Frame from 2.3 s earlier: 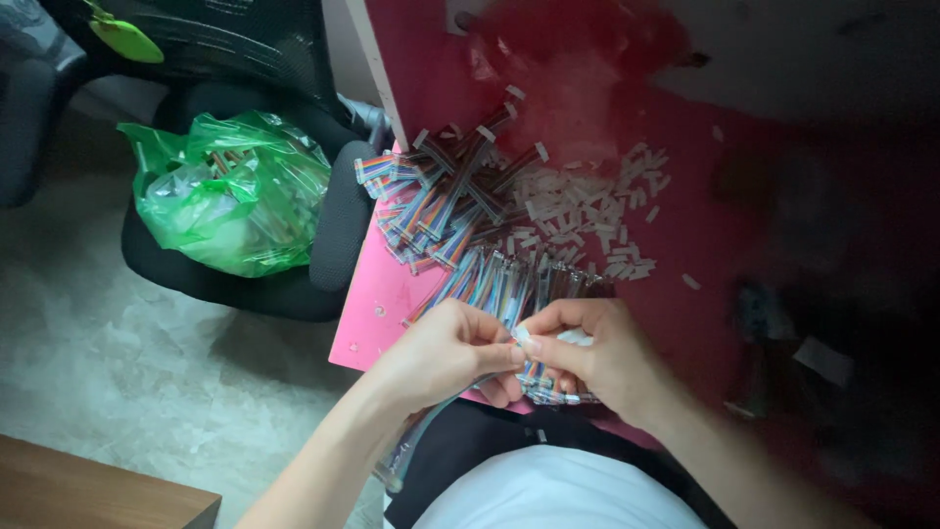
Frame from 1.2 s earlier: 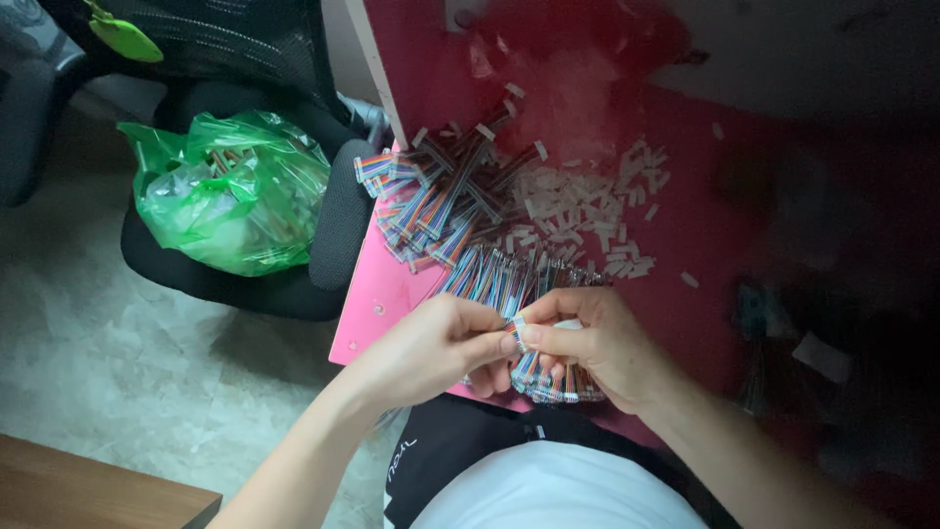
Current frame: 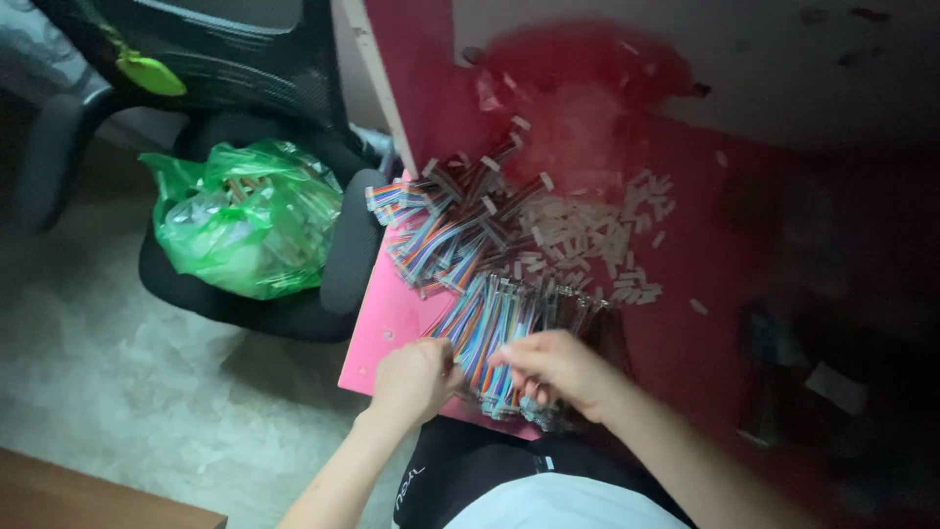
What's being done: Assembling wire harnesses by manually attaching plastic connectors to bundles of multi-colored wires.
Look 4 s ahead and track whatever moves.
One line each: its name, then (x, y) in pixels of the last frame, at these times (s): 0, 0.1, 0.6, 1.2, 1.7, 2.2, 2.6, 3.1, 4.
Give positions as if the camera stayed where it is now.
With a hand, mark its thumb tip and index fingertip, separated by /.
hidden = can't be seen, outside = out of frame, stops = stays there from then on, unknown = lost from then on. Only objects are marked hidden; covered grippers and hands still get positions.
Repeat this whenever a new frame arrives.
rainbow ribbon cable: hidden hidden (450, 310) (493, 291) (524, 337) (486, 302) (479, 313) (516, 390) (509, 411)
left hand: (461, 371)/(445, 368) (471, 380)/(444, 358) (452, 363)/(437, 367) (512, 352)/(531, 352) (519, 364)/(550, 370) (526, 355)/(539, 348) (476, 298)/(496, 294) (537, 337)/(553, 345) (538, 344)/(549, 356)
right hand: (507, 353)/(494, 368) (496, 359)/(486, 375) (500, 351)/(485, 360) (526, 375)/(540, 396) (553, 368)/(571, 396) (534, 381)/(529, 391) (526, 386)/(527, 404) (557, 288)/(570, 350) (536, 300)/(521, 315)

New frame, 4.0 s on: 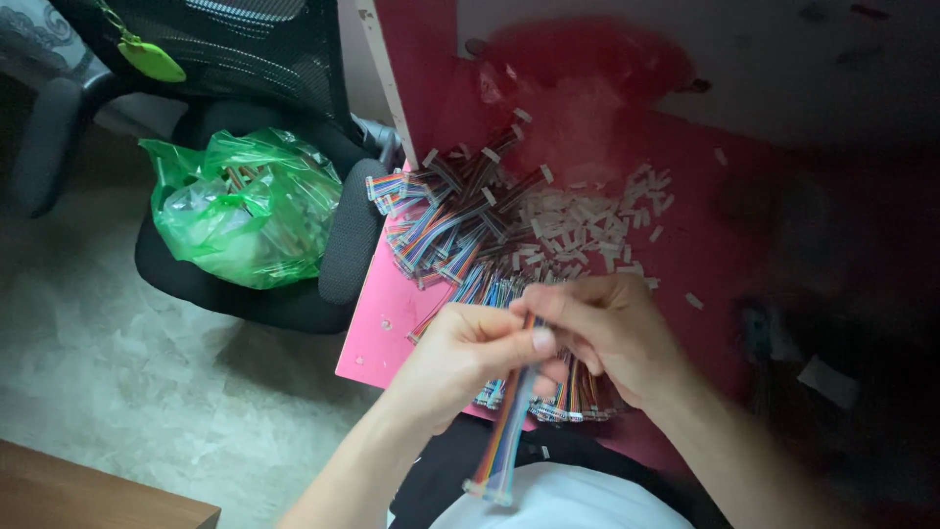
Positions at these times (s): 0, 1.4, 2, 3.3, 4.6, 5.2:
rainbow ribbon cable: (513, 407) (497, 381) (508, 343) (457, 391) stops
white plastic connector: hidden (555, 332) (540, 331) (544, 352) stops
left hand: (543, 339)/(553, 352) (531, 339)/(547, 348) (523, 334)/(532, 335) (520, 362)/(522, 380) stops
right hand: (541, 295)/(526, 310) (569, 322)/(533, 282) (550, 332)/(537, 328) (558, 345)/(533, 335) (555, 349)/(531, 345) (557, 354)/(533, 347)

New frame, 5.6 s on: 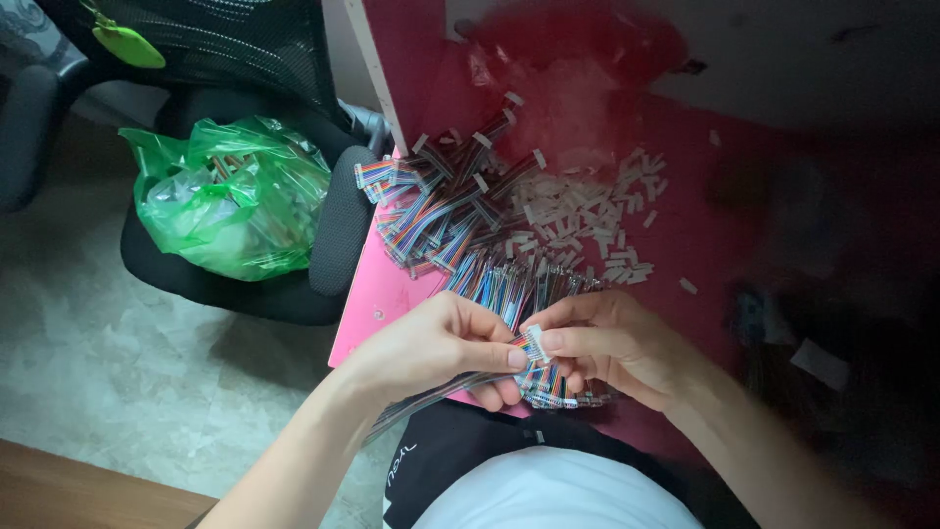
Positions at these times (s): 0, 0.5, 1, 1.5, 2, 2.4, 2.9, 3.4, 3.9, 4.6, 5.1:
rainbow ribbon cable: (448, 388) (448, 390) (482, 377) (504, 327) (464, 345) (465, 345) (463, 345) (498, 327) (445, 178) hidden hidden
white plastic connector: (538, 341) (531, 338) (531, 342) (541, 324) (549, 313) (548, 314) (542, 313) (538, 311) hidden hidden hidden
bunch of rainbow wire harnesses with white connectors: (439, 195) (439, 195) (439, 195) (439, 195) (439, 195) (439, 195) (439, 195) (439, 195) (439, 195) (480, 187) (479, 201)
left hand: (522, 356)/(518, 377) (525, 353)/(517, 373) (521, 353)/(517, 374) (534, 331)/(525, 335) (525, 349)/(512, 333) (529, 354)/(520, 339) (530, 349)/(520, 331) (522, 329)/(508, 342) (470, 194)/(467, 195) (489, 220)/(461, 151) (497, 216)/(454, 191)
right hand: (549, 338)/(532, 335) (542, 338)/(532, 339) (536, 348)/(530, 347) (554, 319)/(543, 316) (560, 309)/(547, 308) (561, 310)/(546, 309) (556, 311)/(543, 310) (546, 315)/(537, 308) (562, 301)/(550, 305) (500, 251)/(498, 262) (480, 254)/(499, 251)

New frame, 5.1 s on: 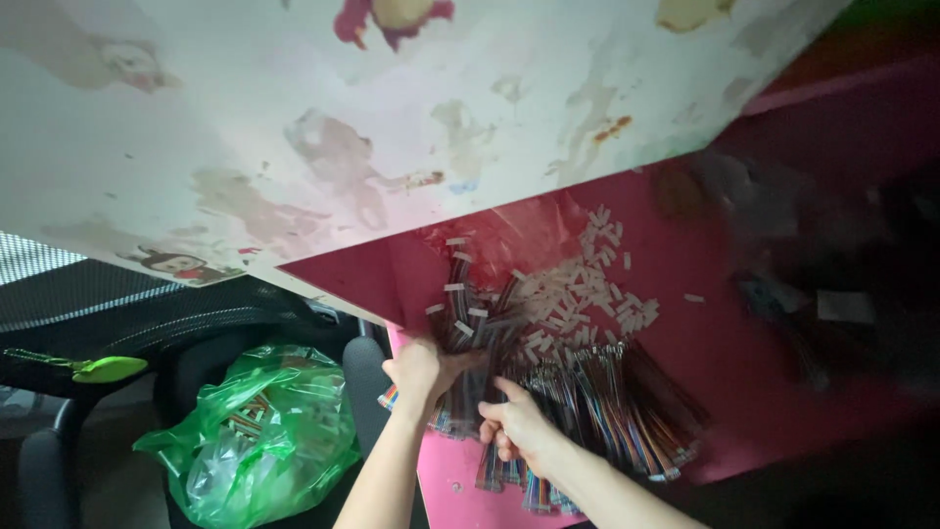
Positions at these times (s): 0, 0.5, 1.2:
bunch of rainbow wire harnesses with white connectors: (460, 353) (444, 345) (439, 387)
left hand: (483, 364)/(434, 350) (445, 362)/(435, 341) (452, 396)/(451, 379)
right hand: (484, 405)/(499, 381) (497, 394)/(489, 390) (484, 408)/(473, 422)

